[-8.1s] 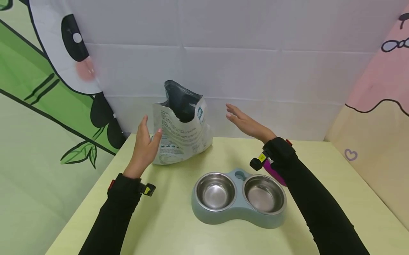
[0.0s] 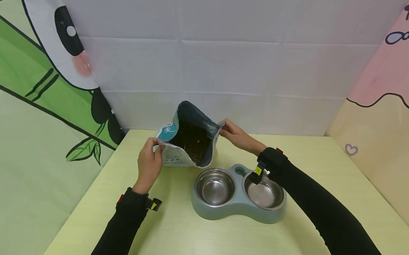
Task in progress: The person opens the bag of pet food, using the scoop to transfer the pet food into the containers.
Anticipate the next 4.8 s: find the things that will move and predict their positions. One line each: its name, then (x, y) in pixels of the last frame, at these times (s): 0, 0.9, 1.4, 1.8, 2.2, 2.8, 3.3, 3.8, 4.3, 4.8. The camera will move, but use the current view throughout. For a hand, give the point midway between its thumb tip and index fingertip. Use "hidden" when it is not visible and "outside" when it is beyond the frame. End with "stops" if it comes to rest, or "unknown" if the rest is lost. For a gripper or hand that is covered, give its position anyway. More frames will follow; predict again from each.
right hand: (213, 130) (215, 130) (216, 127) (225, 125) (238, 125) (254, 129) (263, 132) (273, 137) (286, 143) (295, 151)

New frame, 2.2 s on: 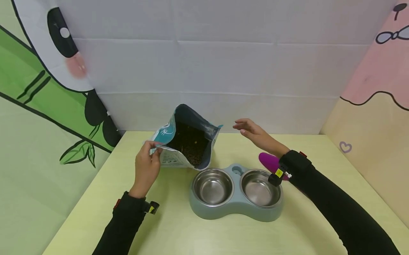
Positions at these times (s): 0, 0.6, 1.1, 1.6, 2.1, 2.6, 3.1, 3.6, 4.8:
right hand: (233, 128) (248, 132) (257, 135) (268, 140) (281, 146) (290, 154) (289, 161) (290, 170) (288, 183)

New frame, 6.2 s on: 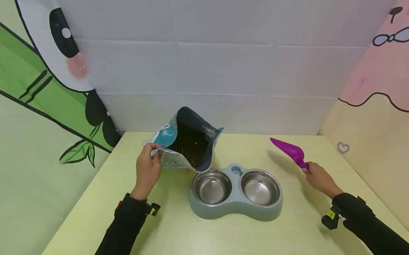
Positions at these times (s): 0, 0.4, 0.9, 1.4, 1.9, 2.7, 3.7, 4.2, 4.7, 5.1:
purple plastic scoop: (295, 154) (301, 149) (300, 139) (293, 127) (284, 126) (273, 125) (253, 136) (244, 140) (229, 145) (222, 143)
right hand: (295, 169) (301, 163) (302, 153) (296, 143) (290, 141) (285, 141) (267, 144) (259, 143) (243, 145) (236, 145)

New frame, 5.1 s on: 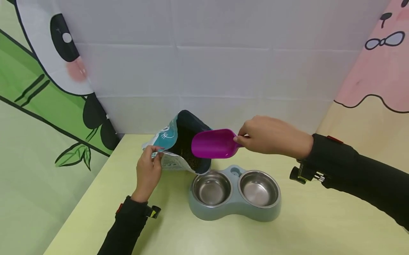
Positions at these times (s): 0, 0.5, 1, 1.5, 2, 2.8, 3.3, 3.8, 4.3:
purple plastic scoop: (220, 143) (218, 143) (213, 144) (207, 146) (202, 151) (201, 158) stops
right hand: (234, 145) (232, 141) (218, 140) (209, 137) (197, 138) (194, 147) stops

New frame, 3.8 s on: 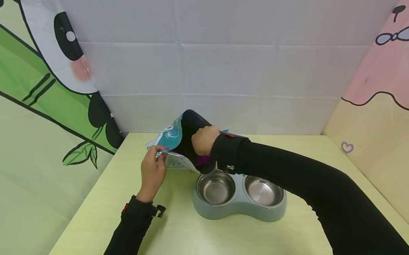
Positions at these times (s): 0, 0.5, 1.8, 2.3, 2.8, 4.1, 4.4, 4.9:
purple plastic scoop: (203, 159) (202, 159) (198, 155) (195, 153) (193, 151) (194, 149) (196, 148) (199, 145)
right hand: (196, 148) (196, 146) (193, 151) (192, 150) (192, 148) (195, 147) (198, 148) (205, 147)

